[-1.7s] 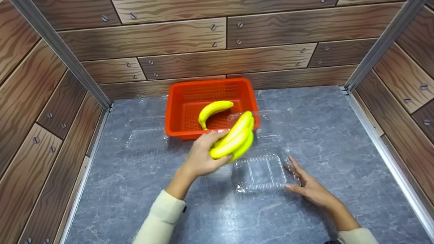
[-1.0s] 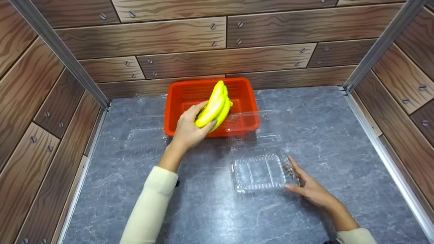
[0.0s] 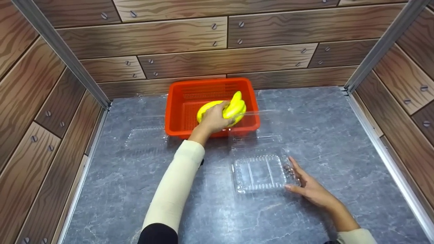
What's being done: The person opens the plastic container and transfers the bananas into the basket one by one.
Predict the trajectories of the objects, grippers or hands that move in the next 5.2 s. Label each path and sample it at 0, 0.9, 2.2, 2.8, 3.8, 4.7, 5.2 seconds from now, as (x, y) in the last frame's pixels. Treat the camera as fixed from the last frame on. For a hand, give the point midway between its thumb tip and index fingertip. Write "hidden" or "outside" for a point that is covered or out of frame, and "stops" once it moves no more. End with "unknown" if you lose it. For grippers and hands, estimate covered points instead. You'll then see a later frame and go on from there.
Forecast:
bunch of yellow bananas: (235, 110) (227, 116) (222, 120) stops
clear plastic clamshell container: (261, 163) (261, 163) (260, 163) (262, 163) (270, 163) (291, 161) (289, 156)
left hand: (239, 115) (230, 121) (226, 141) (241, 156) (252, 159) (273, 156) (272, 151)
right hand: (292, 171) (292, 171) (292, 171) (291, 171) (294, 161) (318, 159) (316, 151)

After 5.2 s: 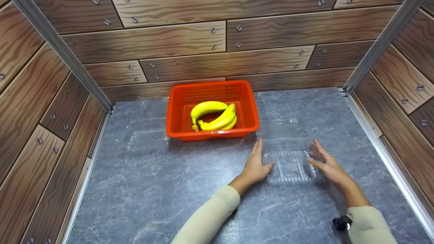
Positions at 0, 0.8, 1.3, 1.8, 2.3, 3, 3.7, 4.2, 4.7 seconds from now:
clear plastic clamshell container: (289, 157) (286, 153) (287, 151) (286, 144) (282, 137) (280, 131) (279, 128) stops
left hand: (271, 152) (273, 157) (273, 163) (273, 157) (272, 151) (272, 144) (272, 141) stops
right hand: (315, 151) (321, 152) (317, 161) (314, 155) (312, 148) (310, 140) stops

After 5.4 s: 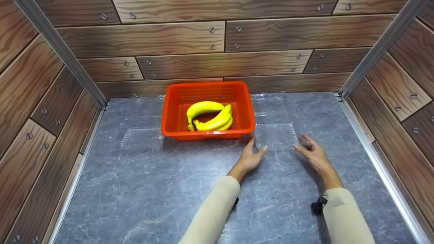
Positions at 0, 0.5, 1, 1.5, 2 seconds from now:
left hand: (265, 143) (265, 143) (265, 142) (266, 145) (253, 160)
right hand: (303, 142) (303, 142) (303, 142) (305, 142) (305, 151)

